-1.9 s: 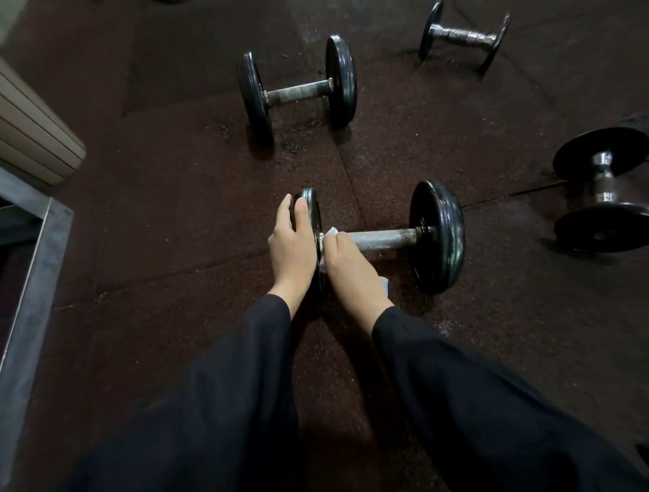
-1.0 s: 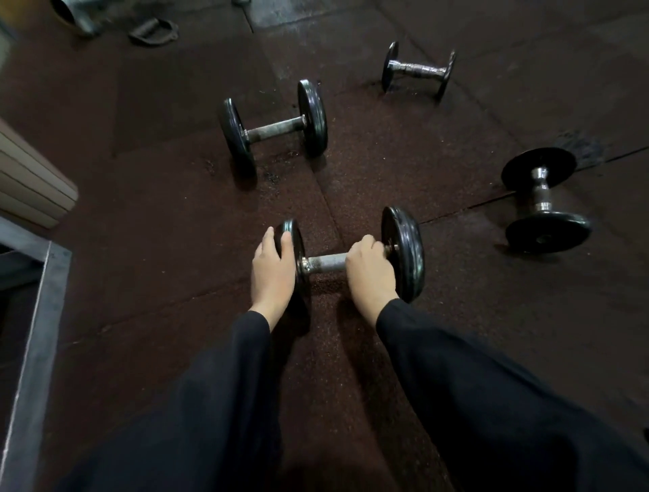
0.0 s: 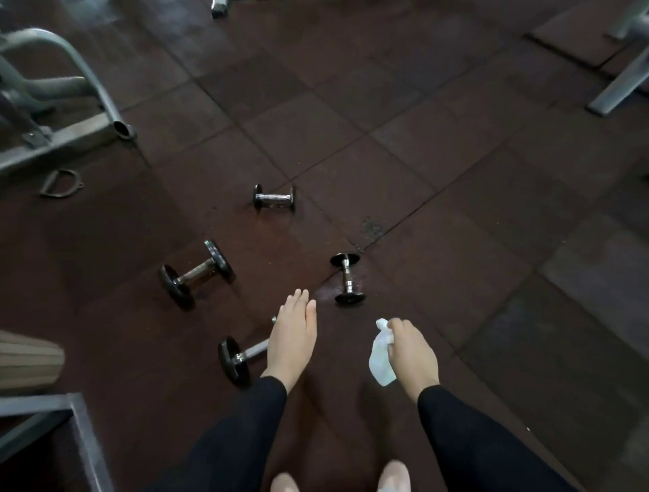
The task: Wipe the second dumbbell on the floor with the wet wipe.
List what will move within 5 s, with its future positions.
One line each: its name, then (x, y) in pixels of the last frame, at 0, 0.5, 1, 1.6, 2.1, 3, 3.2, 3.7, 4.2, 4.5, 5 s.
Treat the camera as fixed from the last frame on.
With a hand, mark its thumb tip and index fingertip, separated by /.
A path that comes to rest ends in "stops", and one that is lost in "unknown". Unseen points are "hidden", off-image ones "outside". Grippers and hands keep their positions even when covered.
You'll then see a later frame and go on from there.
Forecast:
white wet wipe: (381, 355) (438, 299) (423, 206) (401, 205) (366, 260) (350, 293) (351, 293) (352, 293) (350, 293) (350, 287) (355, 276)
left hand: (311, 300)/(304, 284) (383, 245)/(371, 238) (373, 178)/(360, 181) (360, 223)/(349, 232) (348, 274)/(338, 281) (337, 294)/(329, 300) stops
right hand: (398, 336)/(391, 330) (449, 279)/(444, 280) (427, 193)/(425, 198) (401, 195)/(396, 198) (370, 254)/(367, 256) (347, 289)/(349, 289) (349, 288)/(349, 290) (353, 290)/(351, 292) (353, 293)/(355, 292) (355, 287)/(352, 285) (354, 269)/(353, 273)

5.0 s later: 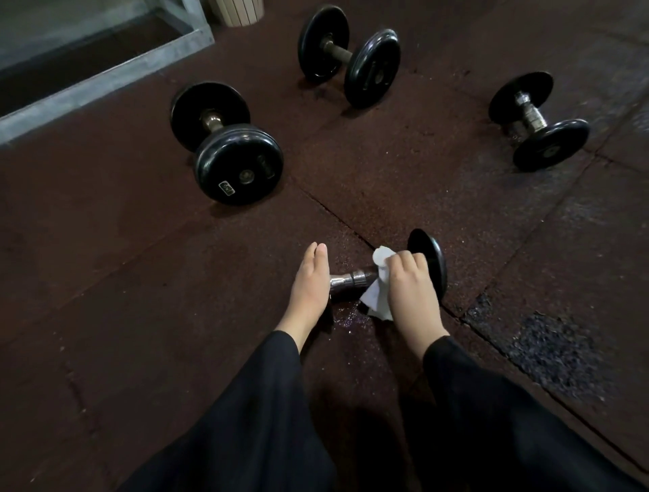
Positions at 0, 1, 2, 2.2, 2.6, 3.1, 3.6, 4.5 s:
white wet wipe: (380, 284) (381, 287) (386, 278) (378, 276) (352, 270) (340, 280) (341, 283) (349, 299)
right hand: (395, 274)/(390, 282) (401, 287)/(402, 289) (400, 258)/(404, 254) (391, 267)/(391, 274) (362, 268)/(356, 260) (348, 298)/(343, 292) (354, 303)/(345, 300) (356, 304)/(351, 302)

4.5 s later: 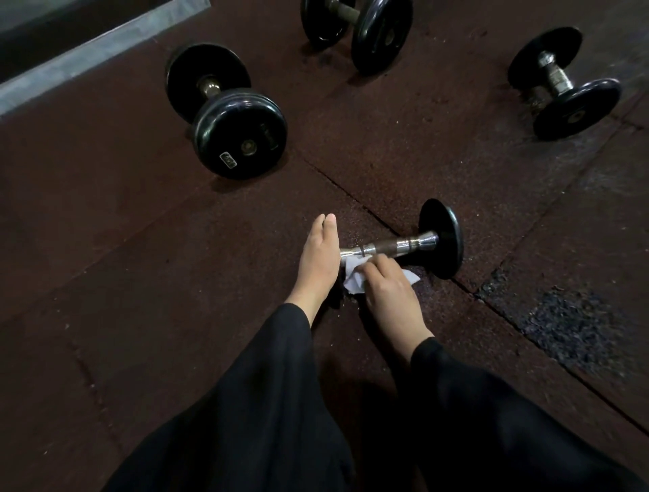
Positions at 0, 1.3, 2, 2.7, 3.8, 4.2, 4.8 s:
white wet wipe: (358, 274) (376, 244) (392, 245) (389, 267) (385, 244) (394, 243) (408, 232)
right hand: (366, 279)/(361, 277) (395, 258)/(389, 260) (410, 268)/(405, 260) (401, 273)/(399, 267) (395, 257)/(393, 244) (413, 262)/(414, 240) (418, 269)/(420, 263)

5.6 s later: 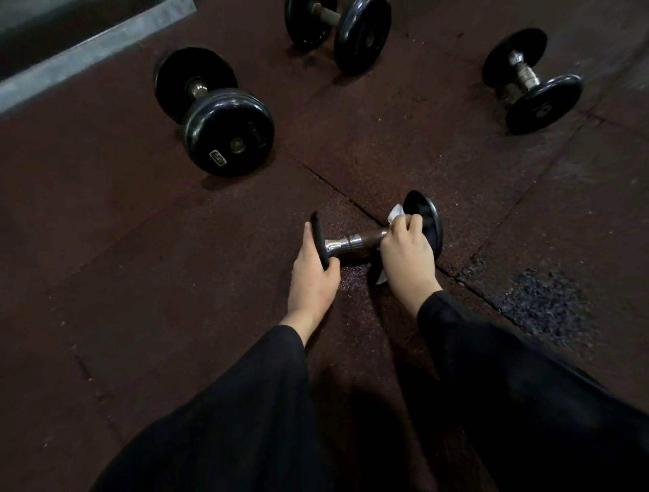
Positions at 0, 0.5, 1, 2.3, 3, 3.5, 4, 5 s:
white wet wipe: (392, 225) (385, 309) hidden (323, 269) (320, 269) (329, 262) (368, 261) (395, 240)
small black dumbbell with chrome handle: (372, 238) (375, 271) (367, 276) (361, 267) stops
left hand: (332, 256)/(305, 218) (323, 249)/(317, 224) (314, 260)/(305, 259) (297, 245)/(306, 249) (297, 245)/(315, 253) (296, 244)/(312, 252) (296, 241)/(309, 250) (300, 241)/(314, 257)
right hand: (396, 245)/(399, 240) (392, 261)/(396, 252) (383, 258)/(384, 254) (334, 301)/(323, 282) (329, 293)/(319, 282) (347, 282)/(340, 288) (379, 284)/(381, 280) (389, 256)/(392, 253)

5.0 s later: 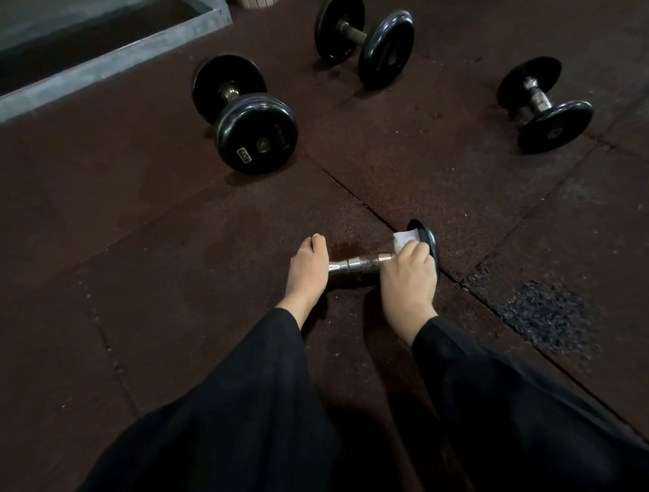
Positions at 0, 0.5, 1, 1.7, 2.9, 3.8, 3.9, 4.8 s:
white wet wipe: (405, 241) (341, 250) (332, 250) (351, 265) (342, 257) (328, 265) (329, 263) (327, 253)
small black dumbbell with chrome handle: (372, 263) (372, 261) (371, 261) (372, 261) (363, 262) (359, 250) stops
left hand: (316, 235)/(327, 252) (314, 234)/(327, 249) (313, 239)/(324, 251) (330, 257)/(310, 233) (307, 227)/(302, 238) (300, 220)/(310, 233) (305, 216)/(324, 234) (305, 217)/(313, 229)
right hand: (398, 255)/(401, 254) (361, 292)/(357, 277) (337, 301)/(332, 284) (360, 300)/(365, 264) (356, 283)/(356, 269) (338, 293)/(331, 276) (340, 291)/(333, 274) (345, 284)/(335, 270)

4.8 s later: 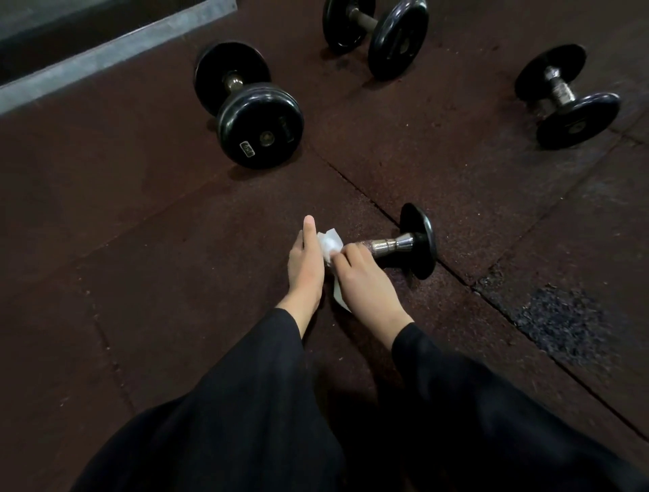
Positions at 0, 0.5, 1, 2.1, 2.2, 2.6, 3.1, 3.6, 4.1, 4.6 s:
white wet wipe: (333, 254) (354, 250) (374, 249) (366, 249) (355, 250) (331, 245) (326, 254) (333, 262) (339, 257) (375, 252)
right hand: (350, 285)/(341, 271) (374, 263)/(364, 261) (391, 281)/(398, 258) (382, 269)/(374, 263) (374, 276)/(367, 266) (345, 290)/(337, 274) (333, 277)/(328, 271) (348, 283)/(341, 270) (355, 263)/(355, 266) (391, 251)/(391, 244)

